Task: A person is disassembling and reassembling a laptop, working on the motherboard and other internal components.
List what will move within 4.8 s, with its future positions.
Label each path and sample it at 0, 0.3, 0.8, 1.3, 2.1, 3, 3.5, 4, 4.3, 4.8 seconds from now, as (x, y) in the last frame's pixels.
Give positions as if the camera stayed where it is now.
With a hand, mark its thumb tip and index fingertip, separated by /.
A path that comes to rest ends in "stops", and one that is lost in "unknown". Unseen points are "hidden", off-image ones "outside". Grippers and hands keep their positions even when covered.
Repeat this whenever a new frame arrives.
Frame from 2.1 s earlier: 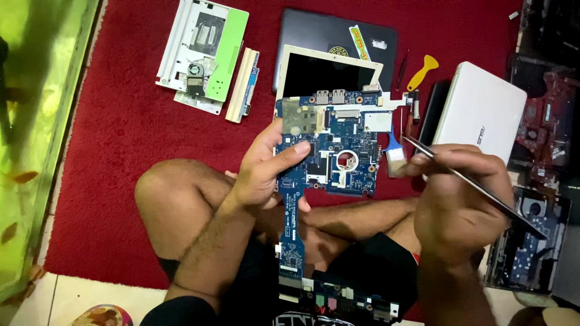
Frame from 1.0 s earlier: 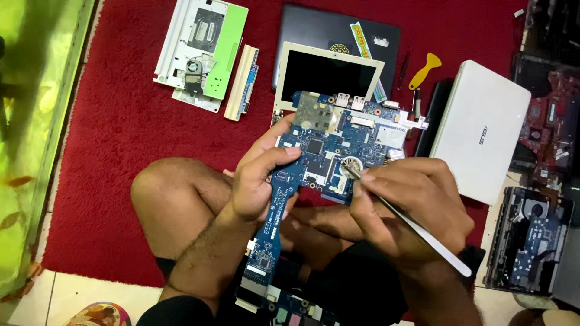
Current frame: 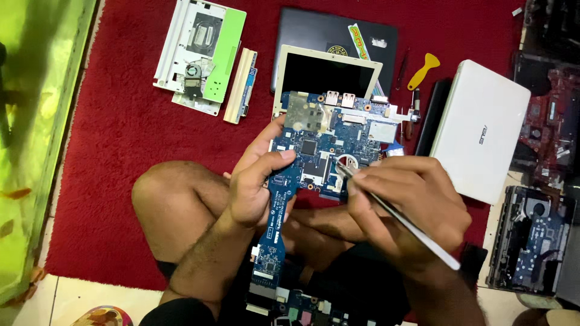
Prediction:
blue laptop motherboard: (321, 161) (320, 162) (320, 164) (320, 161) (319, 162) (330, 160) (333, 168) stops
metal tweezers: (398, 216) (396, 217) (395, 232) (394, 232) (397, 233) (413, 197) (388, 202) (395, 202) (391, 203) (395, 205)
left hand: (289, 151)/(296, 114) (289, 152)/(294, 115) (287, 153)/(290, 115) (291, 152)/(296, 115) (290, 152)/(296, 115) (304, 164)/(298, 117) (312, 173)/(308, 125) (311, 171)/(309, 126) (311, 172)/(307, 128) (307, 172)/(304, 128)
right hand: (349, 181)/(359, 179) (347, 181)/(358, 180) (348, 195)/(353, 194) (347, 196)/(353, 195) (347, 200)/(354, 196) (362, 177)/(373, 175) (340, 179)/(349, 178) (346, 177)/(355, 178) (343, 180)/(353, 179) (347, 180)/(357, 181)

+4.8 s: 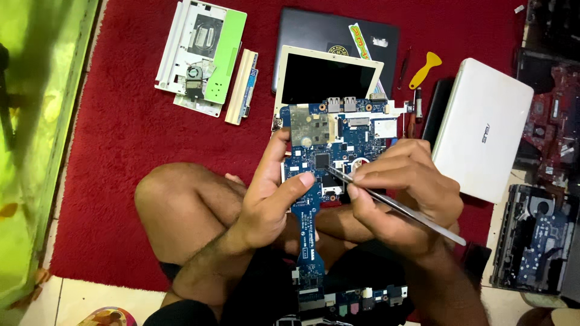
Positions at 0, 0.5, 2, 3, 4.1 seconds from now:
blue laptop motherboard: (331, 169) (331, 172) (325, 180) (240, 85) (298, 157)
metal tweezers: (396, 206) (391, 206) (421, 202) (401, 121) (384, 132)
left hand: (308, 173)/(304, 128) (310, 175)/(307, 129) (288, 152)/(329, 140) (204, 81)/(229, 80) (271, 141)/(262, 148)
right hand: (347, 181)/(358, 182) (348, 178)/(358, 176) (394, 192)/(385, 172) (382, 138)/(392, 132) (361, 155)/(363, 142)

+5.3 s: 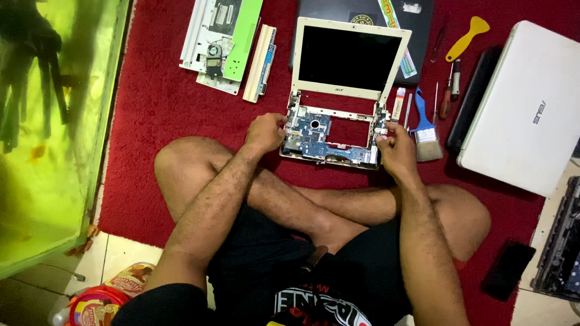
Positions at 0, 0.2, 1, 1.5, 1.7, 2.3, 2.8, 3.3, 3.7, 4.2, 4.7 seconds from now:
right hand: (379, 138)/(384, 125) (378, 137)/(384, 124) (379, 141)/(387, 127) (382, 139)/(389, 124) (378, 141)/(386, 126) (381, 139)/(387, 126) (378, 146)/(385, 127) (376, 153)/(383, 137) (374, 151)/(381, 135) (373, 153)/(379, 136) (316, 142)/(314, 122)

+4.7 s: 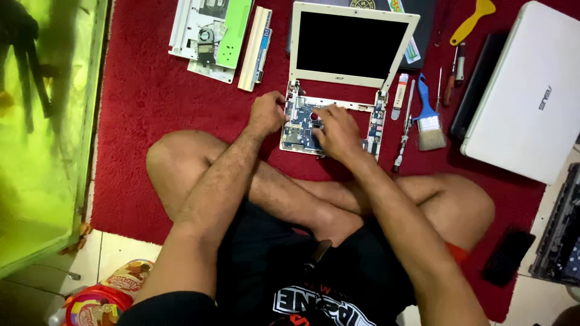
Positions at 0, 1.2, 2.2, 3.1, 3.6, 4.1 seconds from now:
left hand: (286, 116)/(285, 102) (285, 110)/(289, 103) (286, 111)/(290, 103) (286, 113)/(286, 98) (283, 119)/(284, 117) (290, 127)/(288, 121)
right hand: (315, 133)/(313, 112) (292, 101)/(295, 99) (293, 107)/(295, 105) (302, 98)/(303, 85) (293, 110)/(288, 108) (294, 110)/(291, 113)

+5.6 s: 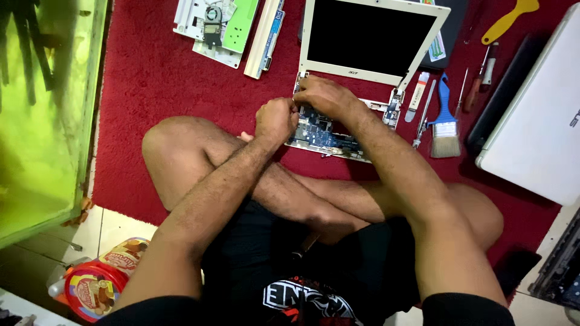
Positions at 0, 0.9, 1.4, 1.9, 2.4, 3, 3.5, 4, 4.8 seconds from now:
left hand: (295, 114)/(295, 113) (295, 116)/(296, 111) (294, 112)/(292, 108) (296, 94)/(303, 69) (296, 93)/(299, 90) (295, 94)/(291, 91) (297, 79)/(291, 78) (352, 157)/(354, 138) (344, 165)/(346, 141)
right hand: (303, 96)/(296, 105) (301, 106)/(301, 102) (288, 95)/(295, 94) (373, 141)/(380, 120) (335, 124)/(333, 118) (305, 93)/(309, 96) (340, 101)/(336, 91) (395, 134)/(395, 120) (388, 122)/(392, 106)

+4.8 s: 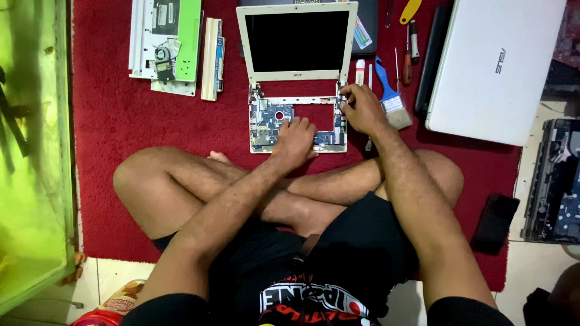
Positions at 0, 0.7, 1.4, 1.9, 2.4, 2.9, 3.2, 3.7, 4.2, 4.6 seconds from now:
blue laptop motherboard: (277, 129) (274, 123) (278, 67) (247, 79) (208, 39) (127, 34) (138, 46) (172, 86) (169, 50) (195, 53)
cooling fan with heatsink: (164, 62) (164, 62) (164, 62) (164, 62) (164, 62) (181, 52) (194, 43) (228, 22) (227, 16) (220, 63)
left hand: (315, 157)/(311, 135) (316, 142)/(322, 126) (275, 24)/(283, 23) (224, 66)/(231, 47) (183, 29)/(190, 7) (85, 11)/outside (90, 27)/(111, 5) (137, 43)/(154, 22) (171, 66)/(202, 54) (208, 89)/(216, 67)
right hand: (343, 108)/(342, 93) (350, 122)/(350, 101) (334, 110)/(333, 90) (308, 79)/(297, 79) (255, 8)/(246, 15) outside outside outside/(192, 12) (171, 16)/(162, 1) (172, 98)/(132, 76)

